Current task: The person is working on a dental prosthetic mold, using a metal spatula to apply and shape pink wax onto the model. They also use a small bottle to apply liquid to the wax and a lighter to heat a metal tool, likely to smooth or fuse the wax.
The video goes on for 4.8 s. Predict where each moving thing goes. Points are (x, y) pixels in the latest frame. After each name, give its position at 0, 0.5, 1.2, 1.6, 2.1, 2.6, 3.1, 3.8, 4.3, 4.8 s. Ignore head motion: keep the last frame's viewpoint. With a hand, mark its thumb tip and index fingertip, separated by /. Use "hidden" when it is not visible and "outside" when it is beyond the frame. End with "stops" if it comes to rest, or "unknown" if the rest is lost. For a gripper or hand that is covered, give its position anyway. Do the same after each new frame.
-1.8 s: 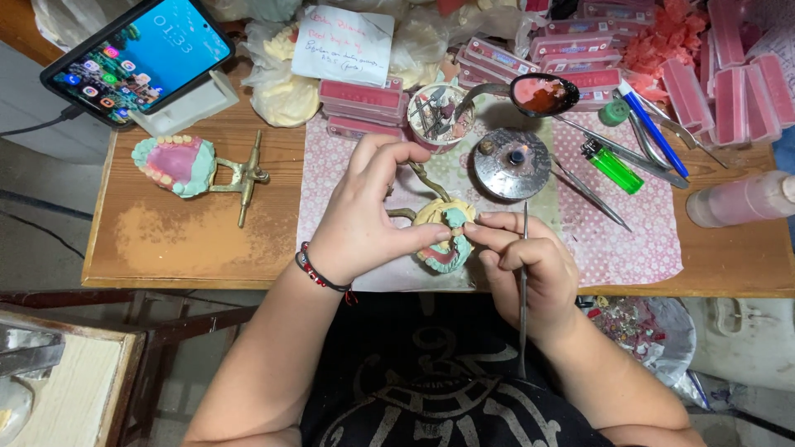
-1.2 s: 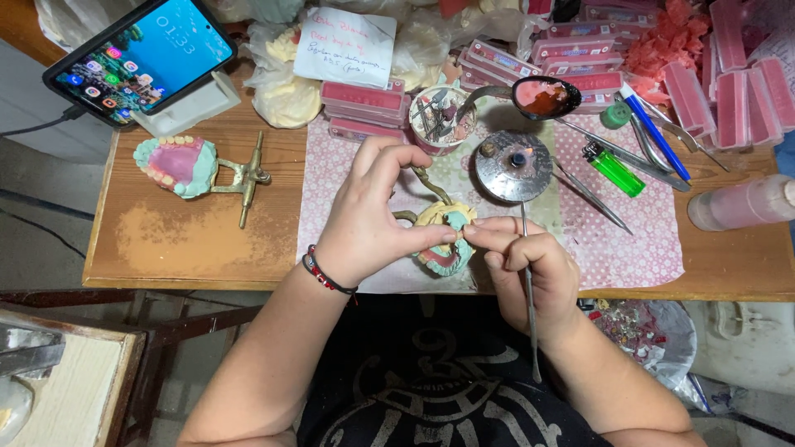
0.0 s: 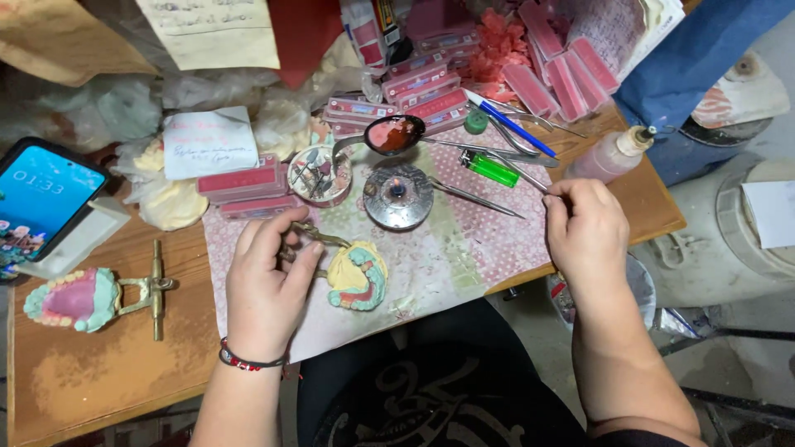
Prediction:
yellow and teal lower dental model on brass frame: (352, 272) (348, 271) (321, 266) (319, 265) (319, 267) (324, 264) (314, 270) (309, 304) (305, 307) (303, 301)
plastic bottle of pink liquid with nozzle: (611, 156) (607, 157) (414, 275) (417, 270) (425, 262) (438, 249) (446, 245) (412, 285) stops
left hand: (322, 247)/(306, 213) (312, 237)/(294, 219) (279, 238)/(258, 225) (277, 241)/(255, 227) (276, 242)/(254, 229) (292, 239)/(272, 216) (296, 312)/(272, 252) (312, 301)/(269, 226) (305, 299)/(266, 214) (305, 295)/(268, 210)
right hand: (548, 196)/(554, 192) (588, 173)/(645, 148) (410, 315)/(410, 254) (405, 311)/(416, 245) (411, 300)/(425, 233) (428, 282)/(442, 220) (437, 271)/(453, 214) (396, 328)/(403, 258) (398, 321)/(404, 262) (401, 327)/(405, 267)

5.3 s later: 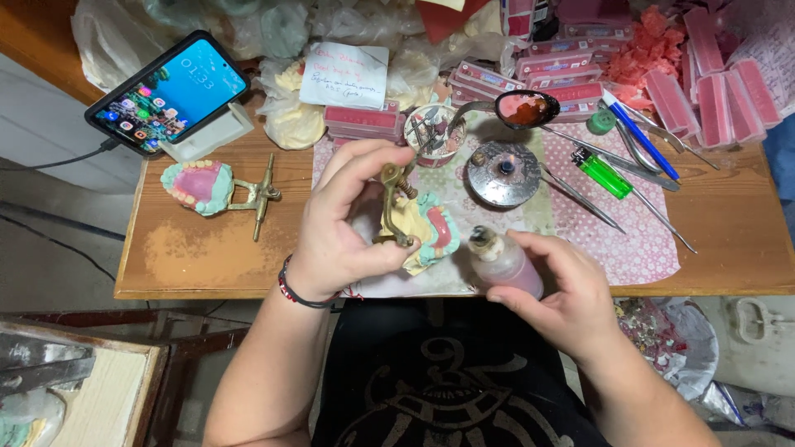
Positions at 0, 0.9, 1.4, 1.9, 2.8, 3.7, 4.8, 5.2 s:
yellow and teal lower dental model on brass frame: (414, 228) (430, 210) (426, 200) (426, 198) (422, 187) (424, 201) (334, 201) (135, 283)
plastic bottle of pink liquid with nozzle: (504, 264) (514, 237) (502, 244) (503, 245) (486, 240) (532, 235) (742, 203) (742, 203)
left hand: (422, 243)/(406, 154) (434, 257)/(409, 246) (436, 250)/(408, 255) (437, 251)/(407, 256) (394, 216)/(336, 179) (375, 202)/(341, 168) (288, 235)/(235, 208) (112, 321)/outside
right hand: (491, 292)/(514, 236) (490, 261)/(522, 210) (477, 267)/(507, 216) (476, 268)/(505, 215) (458, 261)/(500, 212) (505, 265)/(552, 214) (673, 247)/(679, 241) (365, 333)/(407, 235)

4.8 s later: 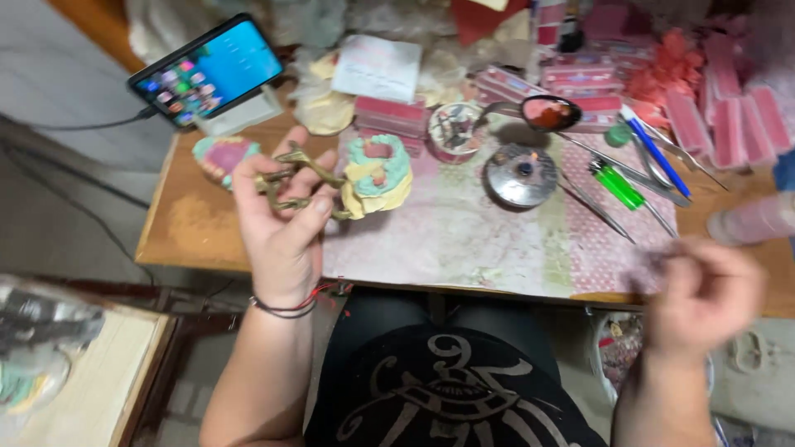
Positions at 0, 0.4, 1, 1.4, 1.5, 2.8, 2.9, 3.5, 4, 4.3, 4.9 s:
yellow and teal lower dental model on brass frame: (366, 180) (165, 242) (174, 235) (185, 218) (186, 214) (215, 196) stops
teal upper dental model with pink wax palate on brass hinge: (224, 158) (224, 158) (224, 158) (235, 162) (256, 170) (435, 204) (440, 197) (453, 175) (453, 188) (461, 196) (460, 189)
metal wax spatula with pointed end: (596, 209) (596, 209) (596, 209) (596, 209) (596, 209) (599, 211) (598, 211) (608, 193) (603, 197) stops
left hand: (327, 202)/(280, 171) (149, 271)/(44, 268) (152, 256)/(78, 239) (155, 248)/(95, 221) (158, 245)/(98, 219) (477, 256)/(438, 172) (483, 247)/(445, 163) (480, 217)/(446, 136) (459, 219)/(443, 149) (470, 219)/(455, 159) (463, 220)/(451, 152)
right hand: (688, 255)/(695, 248) (381, 312)/(431, 221) (302, 256)/(313, 237) (286, 179)/(303, 181) (302, 161)/(318, 161) (613, 221)/(623, 225) (621, 223)/(623, 227) (587, 176)/(579, 164) (597, 183)/(585, 175) (597, 182)/(582, 176) (602, 187)/(583, 180)

